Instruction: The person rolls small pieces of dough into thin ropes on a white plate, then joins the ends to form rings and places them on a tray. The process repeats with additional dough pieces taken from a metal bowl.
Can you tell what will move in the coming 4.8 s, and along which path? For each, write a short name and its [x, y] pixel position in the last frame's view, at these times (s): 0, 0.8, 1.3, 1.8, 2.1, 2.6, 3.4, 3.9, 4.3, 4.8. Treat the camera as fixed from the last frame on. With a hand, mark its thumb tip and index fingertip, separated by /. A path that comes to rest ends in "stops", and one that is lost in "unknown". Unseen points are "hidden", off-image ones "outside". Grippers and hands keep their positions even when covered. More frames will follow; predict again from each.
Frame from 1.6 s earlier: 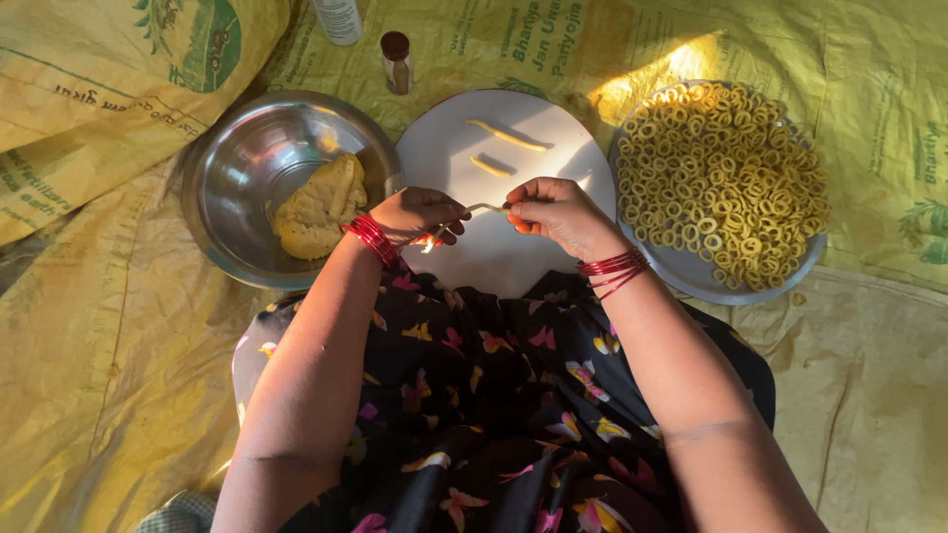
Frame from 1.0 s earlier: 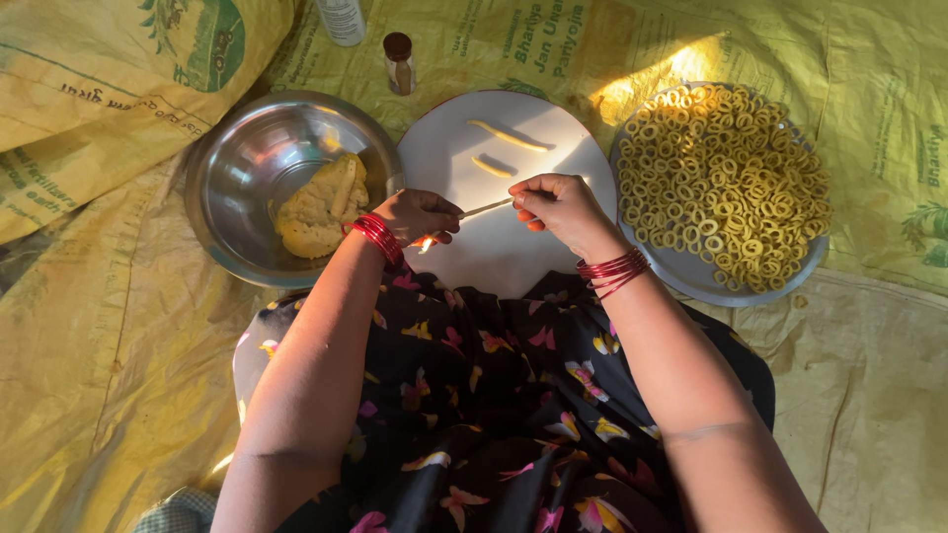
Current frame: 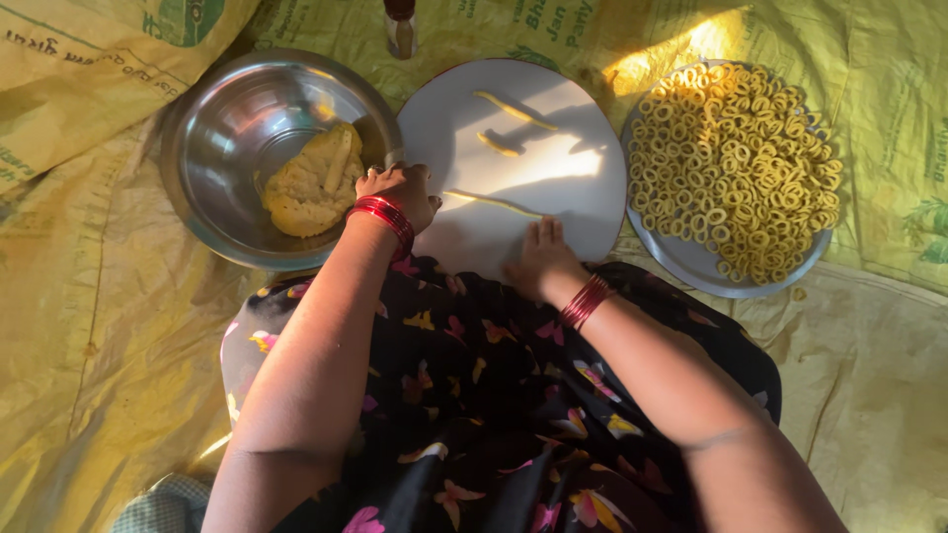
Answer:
long thin dough rope: [490, 201] [488, 200] [491, 198] [485, 178] [482, 201] [485, 205] [498, 209] [507, 208] stops
right hand: [502, 263]/[536, 219] [494, 256]/[532, 214] [493, 252]/[530, 210] [486, 216]/[516, 173] [470, 253]/[500, 208] [466, 257]/[492, 210] [451, 260]/[476, 211] [452, 245]/[472, 199] [433, 235]/[439, 210] [453, 256]/[471, 209]

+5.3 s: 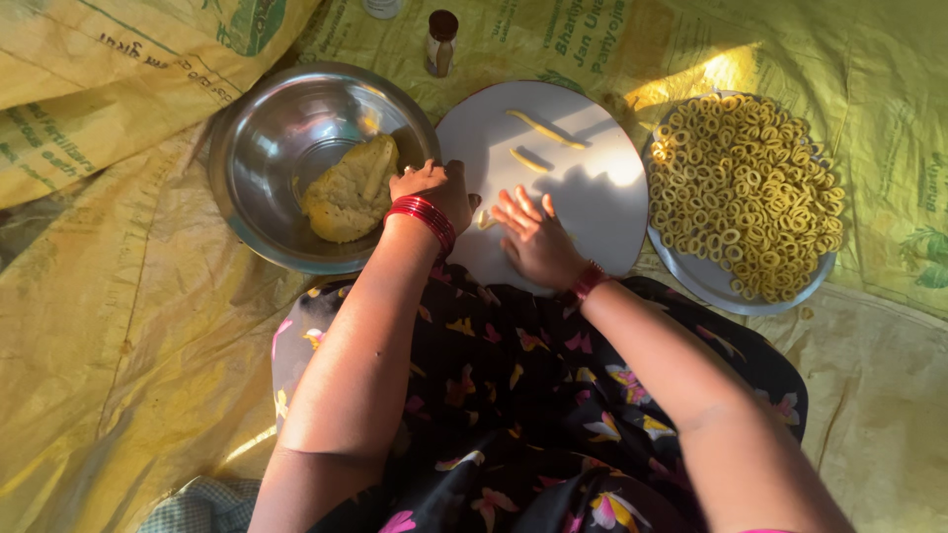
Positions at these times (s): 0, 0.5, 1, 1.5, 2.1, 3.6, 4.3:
long thin dough rope: [489, 221] [539, 224] [485, 210] [532, 220] [538, 205] [524, 216] [525, 224]
right hand: [503, 241]/[494, 209] [463, 237]/[468, 193] [495, 220]/[480, 189] [472, 246]/[477, 214] [463, 236]/[480, 206] [451, 276]/[457, 236] [461, 284]/[465, 241]

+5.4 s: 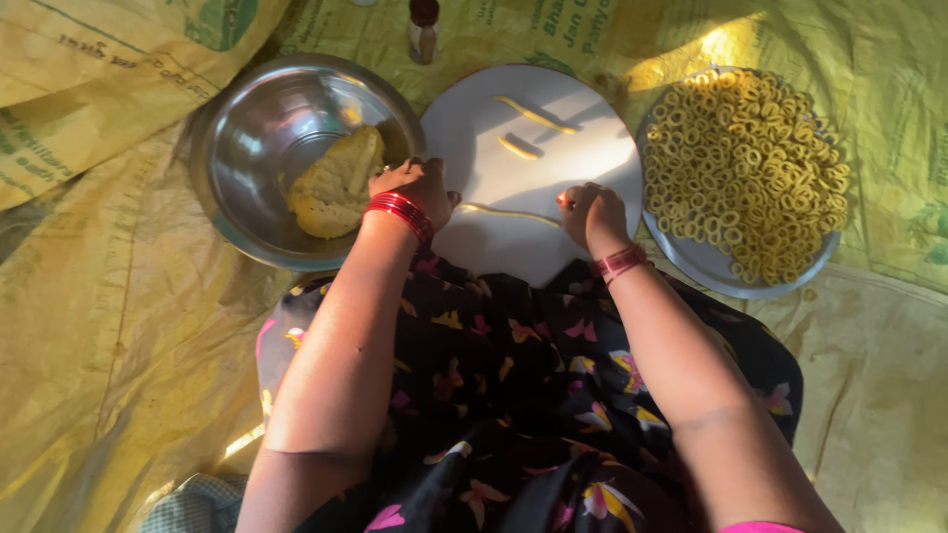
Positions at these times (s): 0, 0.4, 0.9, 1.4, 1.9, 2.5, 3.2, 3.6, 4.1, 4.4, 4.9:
long thin dough rope: [507, 213] [487, 204] [495, 212] [533, 215] [503, 193] [520, 189] [501, 203] [501, 195] [490, 187] [489, 194] [477, 200]
left hand: [456, 196]/[437, 171] [467, 211]/[469, 190] [482, 201]/[477, 198] [521, 201]/[530, 190] [485, 175]/[492, 167] [504, 201]/[508, 201] [498, 191]/[500, 197] [490, 182]/[501, 184] [490, 188]/[501, 182] [476, 161]/[493, 173] [488, 166]/[505, 176]
right hand: [559, 201]/[559, 203] [505, 213]/[509, 211] [514, 211]/[508, 214] [543, 197]/[534, 194] [530, 215]/[519, 213] [539, 194]/[545, 162] [522, 225]/[516, 178] [568, 190]/[574, 151] [560, 191]/[558, 159] [553, 198]/[544, 164] [548, 207]/[535, 172]

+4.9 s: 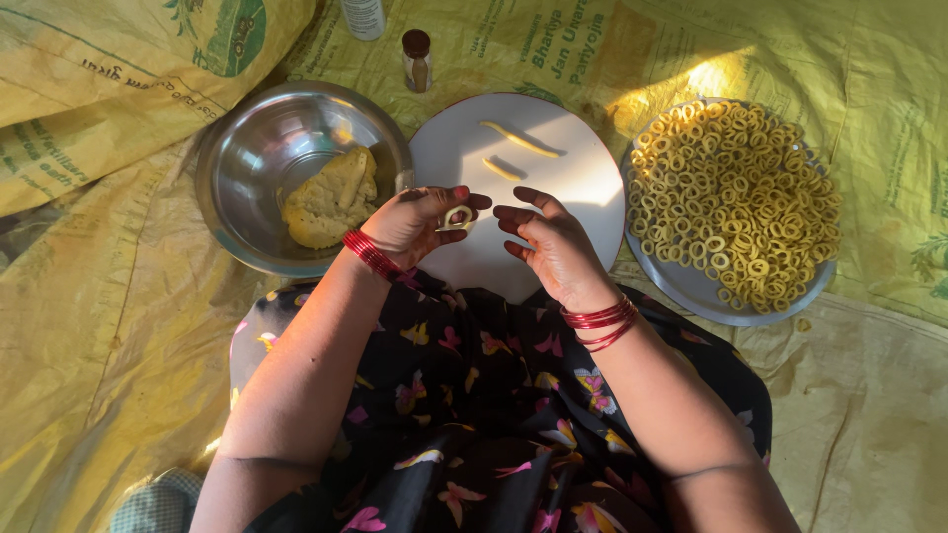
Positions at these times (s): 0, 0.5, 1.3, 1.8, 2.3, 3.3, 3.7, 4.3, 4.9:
long thin dough rope: [458, 219] [471, 208] [494, 222] [495, 220] [496, 219] [491, 225] [497, 226] [498, 233] [504, 223]
left hand: [462, 186]/[481, 197] [469, 220]/[478, 200] [485, 238]/[489, 222] [493, 234]/[494, 227] [491, 231]/[492, 217] [486, 215]/[491, 209] [489, 218]/[492, 214] stops
right hand: [525, 227]/[515, 194] [522, 225]/[517, 187] [503, 228]/[504, 210] [510, 229]/[505, 215] [510, 225]/[505, 216] [522, 218]/[509, 212] [524, 215]/[511, 216] [513, 224]/[506, 220] [522, 217]/[512, 206]

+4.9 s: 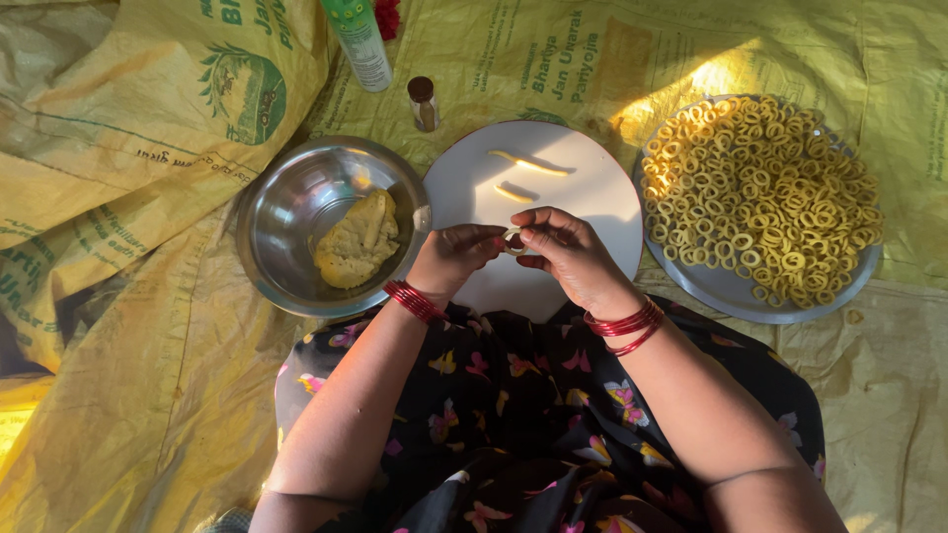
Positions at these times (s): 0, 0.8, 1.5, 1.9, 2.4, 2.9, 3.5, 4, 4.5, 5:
long thin dough rope: [511, 243] [511, 245] [483, 247] stops
small dough ring: hidden hidden [530, 242] [520, 232] [507, 245] [508, 252] [509, 252] [504, 241] stops
left hand: [497, 245]/[503, 234] [494, 243]/[503, 244] [481, 228]/[480, 223] [478, 227]/[475, 217] [497, 241]/[501, 238] [489, 250]/[500, 249] [491, 252]/[502, 250] [494, 248]/[498, 245] [492, 243]/[501, 241] [484, 235]/[498, 234]
right hand: [527, 235]/[516, 225] [508, 253]/[506, 233] [525, 227]/[524, 219] [532, 223]/[522, 221] [520, 239]/[509, 226] [516, 243]/[505, 242] [512, 246]/[501, 238] [520, 242]/[507, 223] [513, 249]/[502, 232] [524, 237]/[510, 216]

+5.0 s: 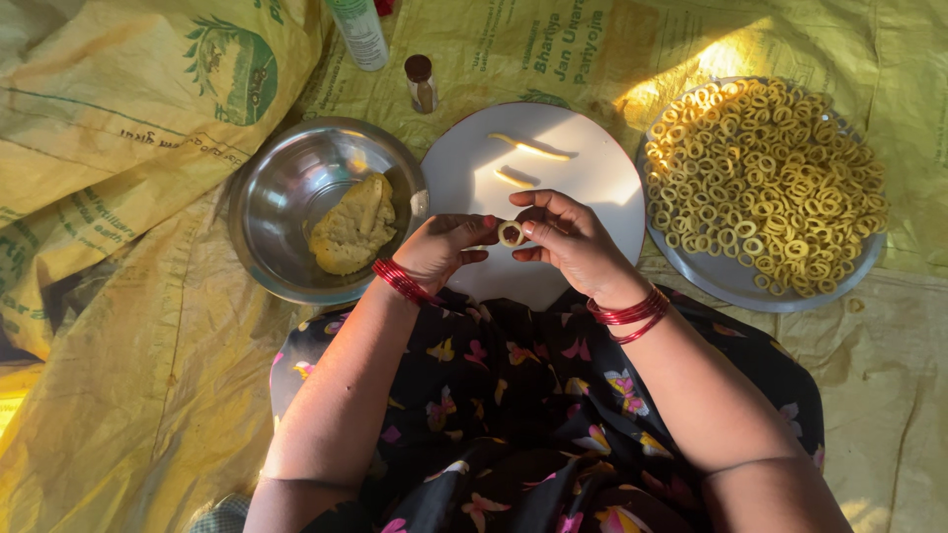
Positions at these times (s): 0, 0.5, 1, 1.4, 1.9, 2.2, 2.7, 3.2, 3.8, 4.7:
long thin dough rope: [484, 241] [484, 241] [484, 241] [484, 241] [484, 241] [484, 241] [472, 246] [473, 242] [528, 225] hidden
small dough ring: [510, 234] [505, 234] [811, 140] hidden hidden hidden hidden hidden hidden hidden
left hand: [486, 224]/[501, 223] [481, 219]/[491, 223] [472, 203]/[488, 219] [471, 206]/[485, 220] [457, 200]/[470, 209] [452, 170]/[456, 170] [461, 188]/[464, 176] [489, 237]/[483, 228] [462, 203]/[465, 194] [455, 182]/[458, 177]
right hand: [529, 225]/[513, 204] [518, 232]/[506, 199] [822, 142]/[820, 138] [762, 224]/[755, 226] [745, 209]/[755, 220] [602, 215]/[596, 197] [508, 236]/[506, 233] [508, 235]/[501, 236] [542, 221]/[539, 224] [531, 233]/[525, 227]

